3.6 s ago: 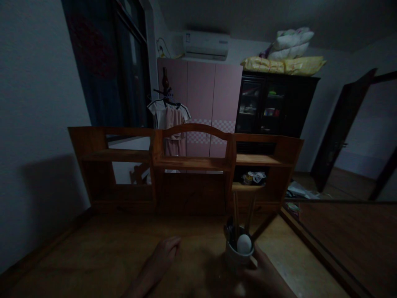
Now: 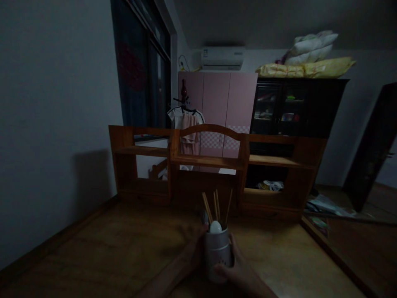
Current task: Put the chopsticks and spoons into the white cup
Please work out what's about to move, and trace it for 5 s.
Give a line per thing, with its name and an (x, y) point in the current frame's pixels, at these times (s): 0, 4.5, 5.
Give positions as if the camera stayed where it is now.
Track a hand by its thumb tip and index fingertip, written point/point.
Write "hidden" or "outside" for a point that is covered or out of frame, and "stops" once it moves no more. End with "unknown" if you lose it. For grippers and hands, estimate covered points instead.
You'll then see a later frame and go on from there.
bunch of chopsticks and spoons: (215, 222) (102, 267) outside
left hand: (208, 225)/(222, 231) (128, 246)/(133, 220) (184, 230)/(183, 220)
right hand: (216, 269)/(224, 232) (227, 249)/(218, 252) (223, 262)/(222, 237)

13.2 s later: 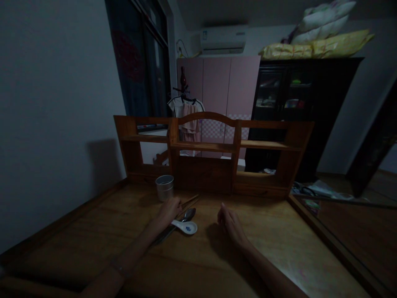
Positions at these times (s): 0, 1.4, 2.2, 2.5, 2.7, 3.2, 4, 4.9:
white cup: (164, 188) (164, 188) (164, 188) (164, 188) (164, 188) (164, 188) (164, 188) (190, 188)
pair of wooden chopsticks: (181, 205) (180, 206) (181, 201) (185, 183) (189, 161) (213, 193) (215, 194) (195, 220)
left hand: (180, 206)/(181, 207) (184, 209)/(184, 207) (189, 207)/(184, 207) unknown
right hand: (225, 205)/(220, 223) (223, 206)/(219, 223) (223, 205)/(219, 224) (224, 205)/(220, 223) (227, 196)/(222, 206) (219, 184)/(216, 184) (219, 185)/(218, 188) (200, 203)/(201, 206)

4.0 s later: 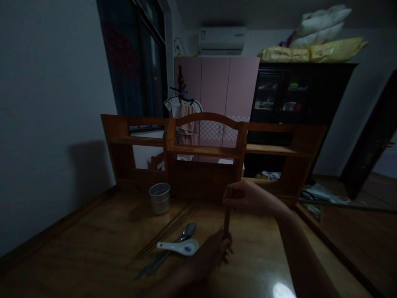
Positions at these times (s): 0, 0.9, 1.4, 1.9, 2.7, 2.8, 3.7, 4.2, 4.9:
white cup: (160, 199) (194, 204) (216, 208) (267, 250) (248, 235) stops
pair of wooden chopsticks: (227, 221) (198, 244) (198, 268) (198, 268) (199, 258) (200, 258) (222, 229) (234, 233) (224, 215)
right hand: (227, 202)/(226, 206) (201, 216)/(202, 220) (220, 209)/(221, 216) (278, 275)/(273, 233) (250, 259)/(254, 222) (251, 260)/(254, 222) (245, 192)/(245, 197) (223, 202)/(225, 203) (220, 201)/(221, 201)

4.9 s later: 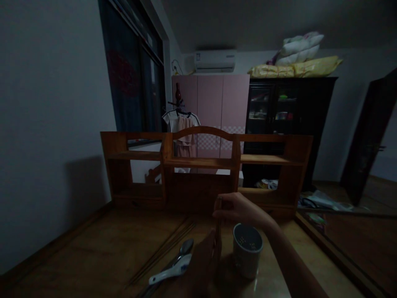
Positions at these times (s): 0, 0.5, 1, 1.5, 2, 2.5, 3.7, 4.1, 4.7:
pair of wooden chopsticks: (218, 231) (216, 232) (218, 228) (220, 225) (255, 194) (247, 213) (241, 218) stops
left hand: (221, 245)/(222, 240) (222, 242)/(224, 243) (223, 243)/(225, 243) (222, 244)/(227, 245) (225, 248)/(228, 234) (231, 258)/(233, 234) (234, 265)/(237, 237) (235, 264)/(236, 236) (222, 244)/(224, 229)
right hand: (215, 216)/(217, 215) (215, 216)/(217, 216) (216, 210)/(219, 213) (222, 217)/(222, 217) (273, 180)/(271, 180) (251, 199)/(251, 200) (242, 214)/(241, 214) (243, 214)/(240, 215) (244, 210)/(241, 212)

